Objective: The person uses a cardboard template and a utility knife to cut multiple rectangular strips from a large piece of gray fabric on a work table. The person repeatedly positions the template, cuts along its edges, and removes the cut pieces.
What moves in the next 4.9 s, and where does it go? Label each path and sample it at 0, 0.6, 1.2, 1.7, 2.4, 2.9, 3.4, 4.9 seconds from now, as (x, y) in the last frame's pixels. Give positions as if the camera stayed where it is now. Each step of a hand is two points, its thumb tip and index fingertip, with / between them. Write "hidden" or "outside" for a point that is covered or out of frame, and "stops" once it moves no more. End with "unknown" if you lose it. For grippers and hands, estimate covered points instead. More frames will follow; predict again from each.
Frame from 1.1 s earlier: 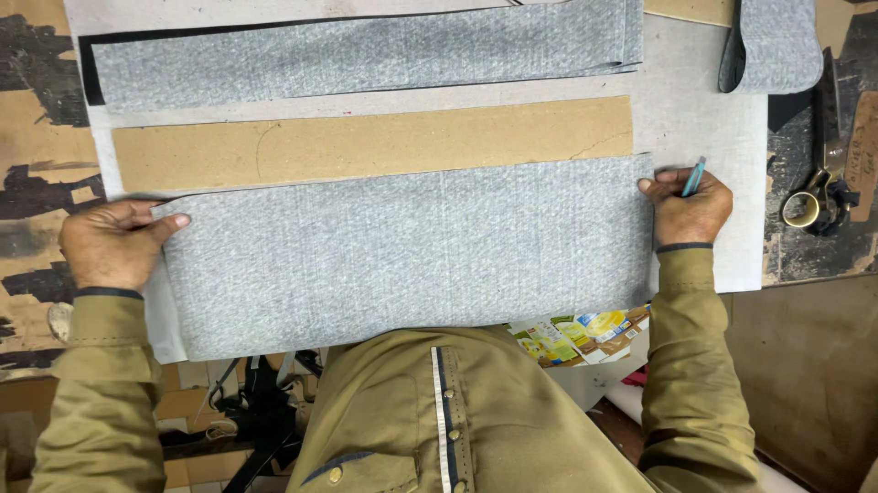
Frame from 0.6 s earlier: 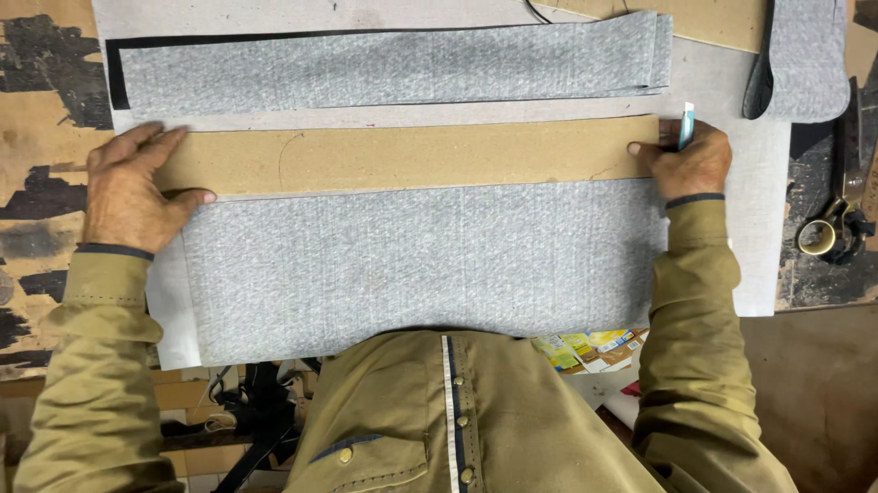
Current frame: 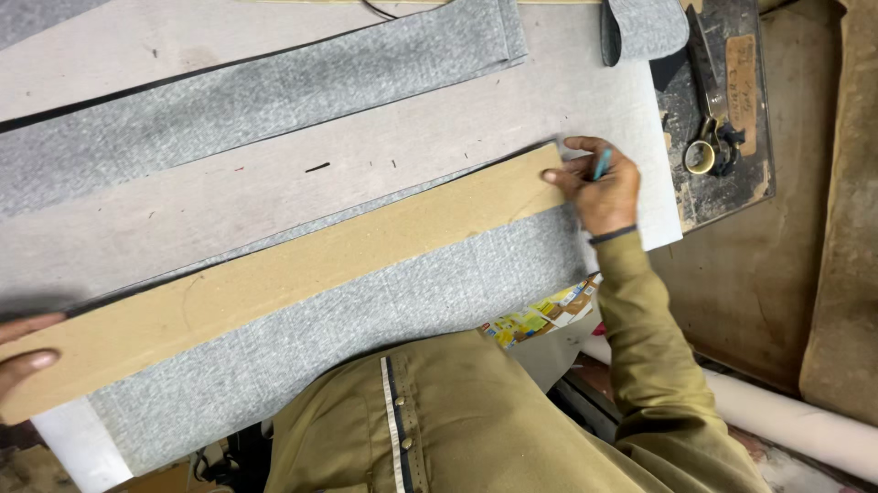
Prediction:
long tan cardboard template: (295, 271) (336, 254) (336, 254) (334, 252) (333, 250) (337, 257) stops
light blue utility knife: (601, 164) (558, 215) (565, 212) (561, 211) (564, 211) (558, 219) stops
left hand: (108, 352)/(88, 297) (147, 359)/(121, 304) (148, 355)/(133, 301) (151, 354)/(130, 304) (153, 348)/(128, 300) stops
right hand: (546, 172)/(564, 142) (536, 203)/(557, 172) (541, 209)/(591, 174) (536, 209)/(558, 178) (536, 210)/(593, 164) (527, 227)/(586, 167) (523, 235)/(572, 176) (531, 235)/(562, 193)

